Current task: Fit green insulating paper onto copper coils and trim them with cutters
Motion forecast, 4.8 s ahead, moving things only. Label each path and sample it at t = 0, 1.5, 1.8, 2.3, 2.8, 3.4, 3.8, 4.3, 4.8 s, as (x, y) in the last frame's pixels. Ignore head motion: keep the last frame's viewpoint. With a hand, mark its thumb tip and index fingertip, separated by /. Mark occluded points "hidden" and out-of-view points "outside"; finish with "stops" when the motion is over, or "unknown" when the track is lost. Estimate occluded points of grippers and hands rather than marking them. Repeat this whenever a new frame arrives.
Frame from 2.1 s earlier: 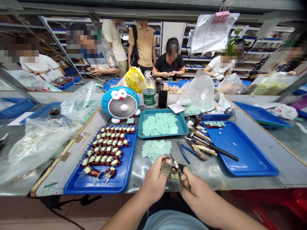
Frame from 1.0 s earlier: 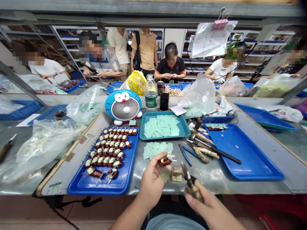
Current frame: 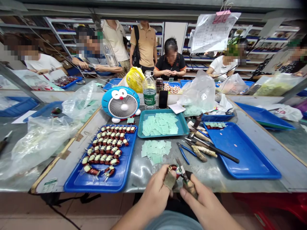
copper coil with green insulating sheet: (172, 169) (169, 164) (169, 163) (164, 158) (168, 171) (173, 175) (174, 175) (172, 176) (175, 184)
pliers with brown taped handles: (186, 179) (180, 175) (180, 173) (190, 174) (189, 180) (195, 182) (195, 186) (196, 185) (197, 193)
left hand: (175, 173)/(177, 176) (172, 164)/(170, 172) (171, 162)/(169, 171) (168, 161)/(168, 158) (173, 181)/(167, 168) (180, 186)/(175, 167) (182, 189)/(179, 168) (163, 163)/(173, 171) (168, 169)/(177, 181)
right hand: (180, 189)/(182, 187) (179, 190)/(178, 186) (181, 180)/(182, 181) (185, 184)/(191, 188) (190, 188)/(186, 173) (194, 185)/(189, 166) (197, 188)/(188, 173) (195, 189)/(190, 171) (200, 192)/(188, 176)

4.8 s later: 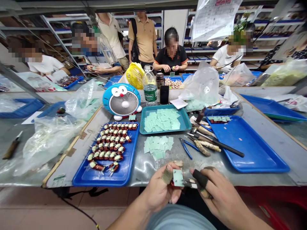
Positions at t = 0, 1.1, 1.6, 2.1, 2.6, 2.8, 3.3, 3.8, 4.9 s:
copper coil with green insulating sheet: (177, 179) (164, 154) (165, 156) (183, 165) (181, 164) (179, 158) (166, 152) (164, 154) (167, 152)
pliers with brown taped handles: (199, 187) (202, 177) (204, 175) (199, 171) (197, 169) (196, 165) (207, 163) hidden hidden
blue-handled cutters: (187, 146) (187, 146) (187, 146) (187, 146) (187, 146) (187, 146) (187, 146) (182, 143) (198, 155)
left hand: (169, 164)/(178, 176) (163, 149)/(167, 152) (161, 149)/(167, 157) (179, 161)/(180, 165) (178, 160)/(175, 156) (182, 158)/(179, 149) (163, 147)/(162, 148) (160, 149)/(163, 147) (161, 150)/(167, 145)
right hand: (202, 185)/(190, 170) (195, 184)/(200, 186) (196, 182)/(196, 171) (184, 172)/(187, 159) (184, 172)/(185, 159) (182, 167)/(182, 155) (202, 167)/(209, 170) (180, 145)/(185, 144) (188, 163)/(189, 162)

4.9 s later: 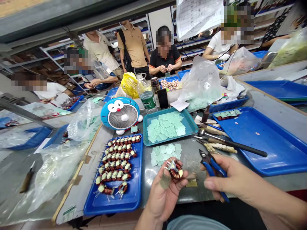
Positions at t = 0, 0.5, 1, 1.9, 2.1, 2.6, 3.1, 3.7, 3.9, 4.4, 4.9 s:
copper coil with green insulating sheet: (176, 169) (178, 171) (181, 173) (181, 176) (183, 179) (185, 184) (183, 182) (185, 184) (186, 183) (188, 182) (189, 180)
blue-handled cutters: (212, 168) (202, 168) (194, 172) (197, 177) (198, 179) (203, 173) (198, 188) (199, 188) (203, 181) stops
left hand: (168, 168)/(175, 160) (170, 171)/(177, 161) (173, 174)/(178, 162) (175, 180)/(178, 164) (177, 182)/(180, 165) (179, 191)/(181, 169) (175, 184)/(179, 167) (177, 181)/(184, 170) (178, 180)/(185, 169) (180, 182)/(187, 170) (183, 180)/(188, 169)
right hand: (202, 183)/(203, 176) (203, 173)/(201, 175) (197, 172)/(201, 169) (201, 176)/(202, 175) (201, 178)/(203, 177) (198, 176)/(210, 190) (202, 187)/(205, 184) (205, 186)/(209, 185) (205, 180)/(210, 177) (205, 183)/(208, 181) (207, 182)/(211, 180)

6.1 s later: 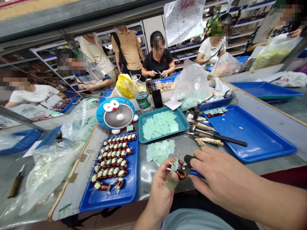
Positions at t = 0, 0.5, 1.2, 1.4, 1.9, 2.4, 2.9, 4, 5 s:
copper coil with green insulating sheet: (179, 170) (181, 172) (182, 175) (183, 176) (182, 175) (183, 164) (184, 163) (168, 155) (179, 154)
blue-handled cutters: (193, 171) (199, 168) (202, 180) (203, 180) (204, 170) (203, 167) (208, 162) (192, 148) (205, 147)
left hand: (176, 172)/(178, 160) (176, 175)/(179, 162) (175, 175)/(181, 163) (177, 178)/(183, 164) (175, 178)/(179, 165) (179, 169)/(175, 161) (187, 173)/(177, 154) (165, 153)/(169, 143) (179, 161)/(172, 146)
right hand: (195, 171)/(196, 169) (193, 166)/(200, 174) (198, 177)/(197, 177) (199, 177)/(200, 181) (195, 168)/(208, 177) (186, 167)/(186, 159) (189, 162)/(185, 158) (189, 156)/(188, 144) (181, 160)/(179, 144)

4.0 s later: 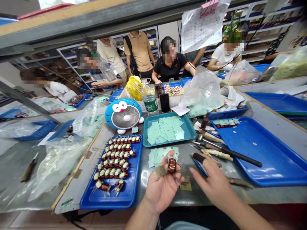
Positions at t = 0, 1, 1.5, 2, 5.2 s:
copper coil with green insulating sheet: (172, 165) (184, 167) (187, 165) (179, 165) (187, 179)
pliers with brown taped handles: (235, 182) (235, 182) (235, 182) (225, 182) (225, 181)
hammer with black grip: (229, 152) (229, 152) (229, 152) (229, 152) (232, 198)
left hand: (169, 164)/(174, 152) (184, 175)/(177, 156) (187, 172)/(182, 157) (176, 161)/(175, 156) (188, 185)/(191, 175)
right hand: (194, 169)/(194, 155) (186, 173)/(185, 154) (190, 170)/(187, 153) (224, 189)/(226, 183) (230, 202)/(226, 190)

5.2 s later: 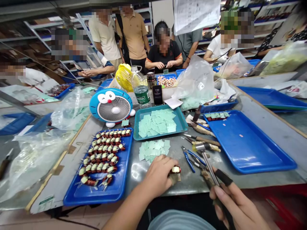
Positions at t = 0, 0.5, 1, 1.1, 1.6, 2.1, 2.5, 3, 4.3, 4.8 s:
copper coil with green insulating sheet: (176, 171) (176, 170) (176, 171) (176, 172) (174, 170) (174, 164) (189, 163) (210, 178) (240, 115) (242, 117)
hammer with black grip: (217, 187) (214, 168) (212, 154) stops
left hand: (176, 177)/(180, 167) (180, 175)/(178, 167) (181, 181)/(176, 164) (181, 183)/(175, 162) (181, 172)/(179, 170) (177, 169)/(175, 165) (189, 172)/(184, 152) (216, 188)/(218, 173) unknown

